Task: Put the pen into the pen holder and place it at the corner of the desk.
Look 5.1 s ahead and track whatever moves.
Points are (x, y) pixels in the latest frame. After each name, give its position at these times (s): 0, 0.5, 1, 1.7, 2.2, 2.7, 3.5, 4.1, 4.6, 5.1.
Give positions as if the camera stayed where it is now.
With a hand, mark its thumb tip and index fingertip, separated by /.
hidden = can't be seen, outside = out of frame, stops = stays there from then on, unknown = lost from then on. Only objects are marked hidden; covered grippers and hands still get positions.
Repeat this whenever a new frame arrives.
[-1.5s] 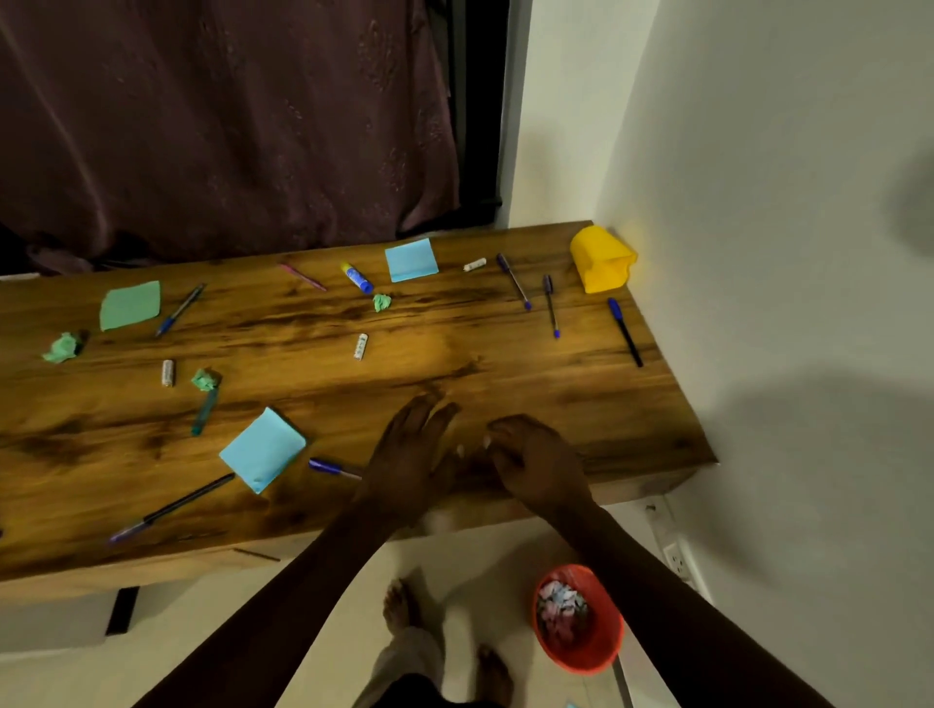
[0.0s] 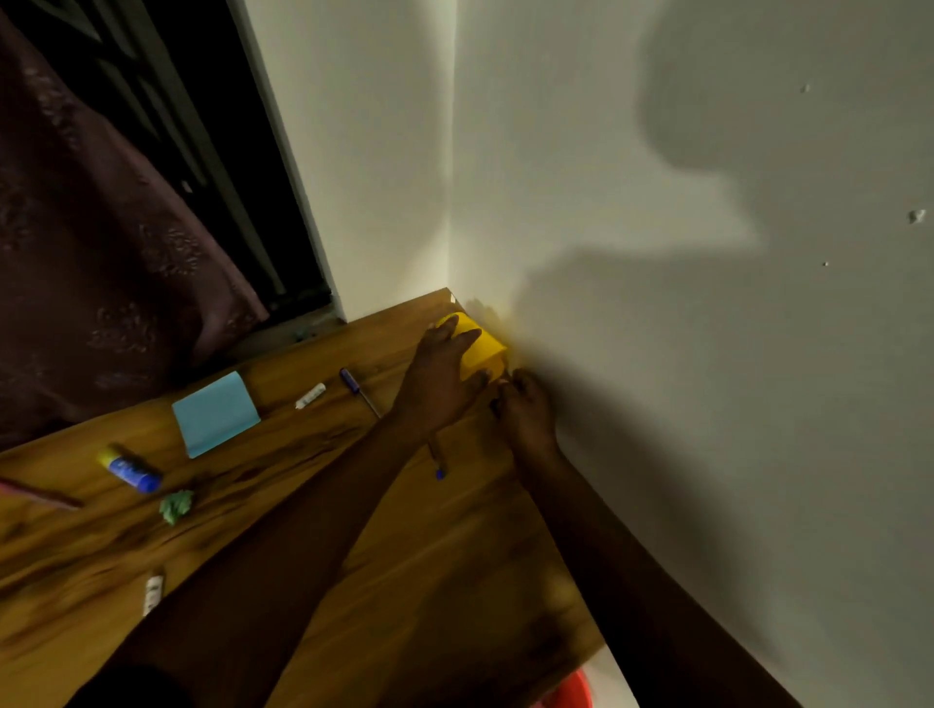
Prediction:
yellow pen holder: (476, 346) (464, 343) (296, 456) (210, 657) stops
clear pen with blue cap: outside outside outside outside outside outside outside (95, 682) (113, 684) (134, 650)
clear pen with blue cap: (435, 453) (435, 453) (435, 453) (435, 453) (435, 453) (435, 453) (416, 431) (407, 415) (201, 582) (185, 608)
left hand: (484, 378)/(472, 338) (437, 337)/(434, 326) (254, 474)/(278, 471) (168, 686)/(179, 673) outside outside (79, 691)/(91, 688) (81, 646)/(81, 637) (120, 645)/(110, 647) (132, 648)/(130, 613)
right hand: (501, 386)/(492, 391) (473, 360)/(467, 349) (344, 448)/(336, 429) (259, 619)/(253, 601) (283, 598)/(290, 584) (301, 609)/(294, 607) (411, 465)/(415, 445) (415, 442)/(410, 426) (195, 620)/(186, 598) (193, 629)/(198, 617)

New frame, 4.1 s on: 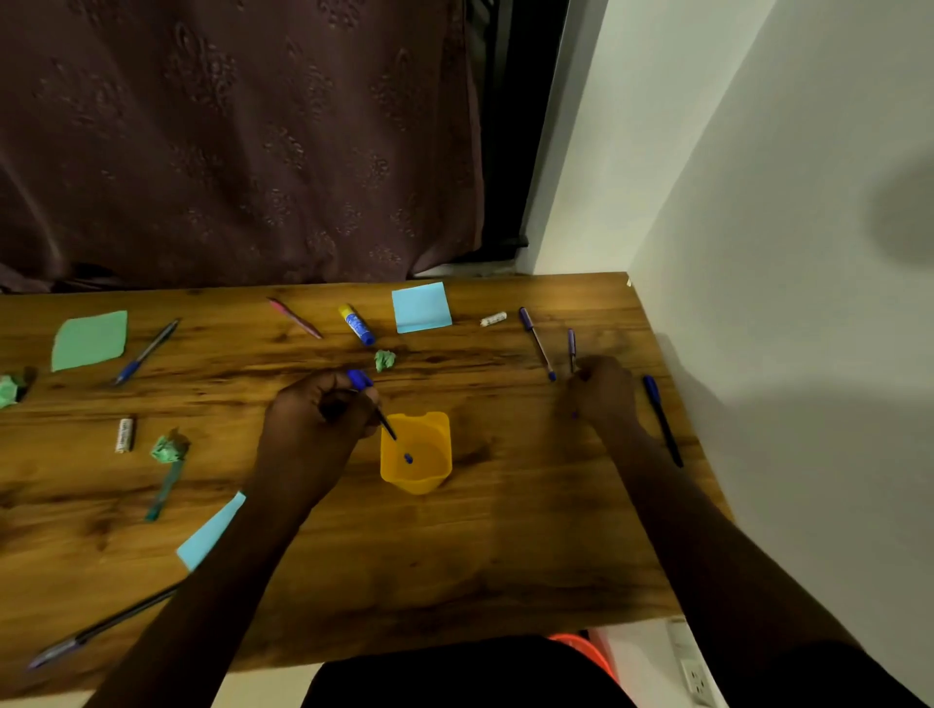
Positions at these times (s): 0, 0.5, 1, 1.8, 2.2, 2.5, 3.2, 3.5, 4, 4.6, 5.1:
clear pen with blue cap: (574, 359) (428, 399) (396, 421) hidden hidden hidden hidden hidden hidden hidden hidden
clear pen with blue cap: (537, 343) (537, 343) (537, 343) (537, 343) (536, 343) (537, 347) (481, 335) (386, 395) (389, 429) hidden hidden
dark pen with blue cap: (663, 420) (663, 420) (663, 420) (655, 406) (651, 399) (633, 404) (522, 353) (431, 384) (399, 418) hidden hidden
long black pen with blue end: (105, 625) (105, 625) (105, 625) (105, 625) (105, 625) (105, 625) (105, 625) (105, 625) (105, 625) (105, 625) (137, 610)
left hand: (369, 396)/(373, 389) (379, 411)/(380, 407) (374, 423)/(377, 401) (555, 370)/(556, 359) (558, 335)/(540, 344) (551, 349)/(535, 347) (490, 347)/(491, 342) (392, 412)/(394, 404) (386, 440)/(385, 431) (227, 522)/(231, 517) (68, 604)/(78, 659)
right hand: (579, 380)/(575, 368) (425, 418)/(424, 401) (405, 433)/(406, 428) (626, 392)/(635, 372) (641, 418)/(657, 375) (650, 419)/(642, 391) (525, 355)/(522, 327) (431, 391)/(431, 363) (405, 433)/(402, 410) (307, 426)/(302, 413) (170, 524)/(176, 512)

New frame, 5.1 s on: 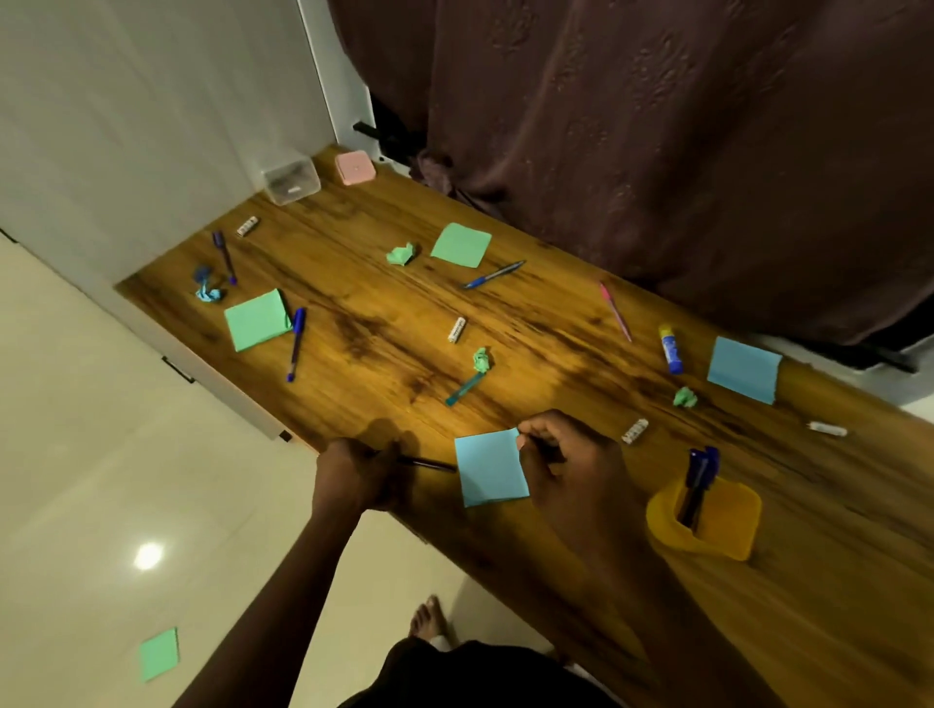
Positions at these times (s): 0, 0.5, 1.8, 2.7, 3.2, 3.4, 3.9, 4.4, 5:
long black pen with blue end: (407, 460) (401, 424) (524, 403) (670, 475) hidden hidden hidden hidden hidden
thin red pen: (616, 311) (616, 311) (625, 351) (729, 498) hidden hidden hidden hidden hidden
clear pen with blue cap: (296, 343) (296, 343) (296, 343) (296, 343) (296, 343) (296, 343) (296, 343) (295, 334) (351, 320)
left hand: (403, 433)/(388, 472) (394, 403)/(393, 430) (522, 389)/(523, 392) (702, 495)/(728, 490) (646, 480)/(656, 459) (586, 455)/(600, 445) (367, 380)/(366, 373) (292, 342)/(285, 342) (343, 326)/(338, 320)
right hand: (523, 437)/(525, 430) (528, 374)/(530, 363) (629, 350)/(638, 335) (743, 487)/(748, 469) (757, 457)/(764, 432) (689, 421)/(688, 404) (466, 394)/(465, 386) (396, 356)/(396, 352) (465, 290)/(466, 289)

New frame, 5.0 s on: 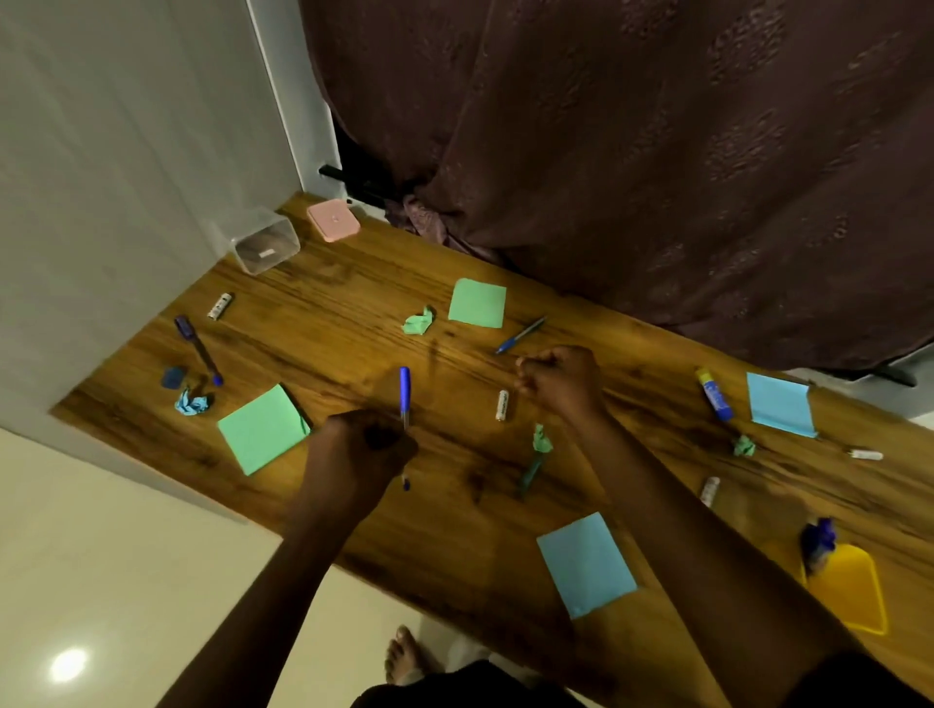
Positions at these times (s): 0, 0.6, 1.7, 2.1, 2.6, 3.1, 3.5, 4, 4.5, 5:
clear pen with blue cap: (406, 426) (427, 440) (726, 514) (833, 574) hidden hidden hidden hidden hidden hidden
slim blue-grip pen: (521, 334) (520, 339) (828, 547) outside hidden hidden hidden hidden hidden hidden
left hand: (408, 443)/(408, 441) (427, 457)/(432, 451) (741, 553)/(750, 537) (869, 610)/(871, 590) (818, 600)/(820, 577) (669, 545)/(686, 532) (405, 511)/(402, 501) (168, 499)/(166, 496) (103, 430)/(107, 424) (85, 409)/(86, 408)
right hand: (519, 367)/(523, 368) (513, 327)/(515, 339) (814, 560)/(821, 562) outside (872, 601)/(871, 583) (746, 555)/(744, 547) (471, 512)/(470, 503) (264, 477)/(266, 463) (194, 369)/(194, 363) (196, 353)/(199, 348)

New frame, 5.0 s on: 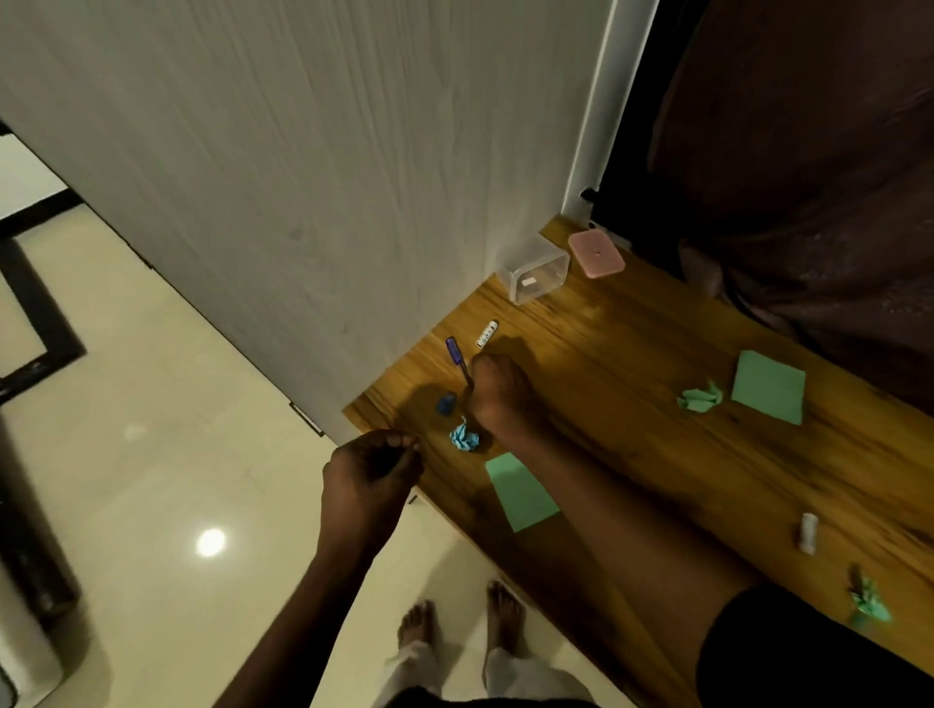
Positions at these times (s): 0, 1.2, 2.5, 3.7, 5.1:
clear pen with blue cap: (466, 372) outside outside hidden hidden
left hand: (416, 449)/(419, 449) outside outside outside outside
right hand: (471, 386)/(472, 381) outside outside outside outside

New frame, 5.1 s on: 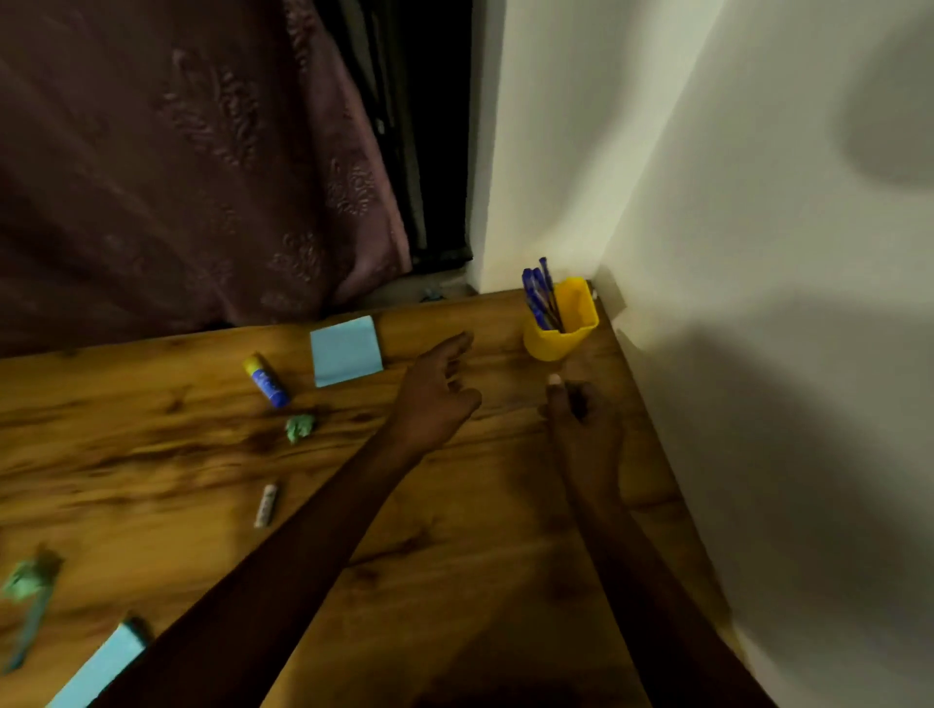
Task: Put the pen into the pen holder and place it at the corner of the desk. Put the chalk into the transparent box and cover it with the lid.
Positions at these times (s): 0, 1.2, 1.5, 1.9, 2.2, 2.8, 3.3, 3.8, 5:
left hand: (477, 396)/(467, 334) outside outside outside outside outside outside outside outside
right hand: (556, 375)/(548, 399) outside outside outside outside outside outside outside outside

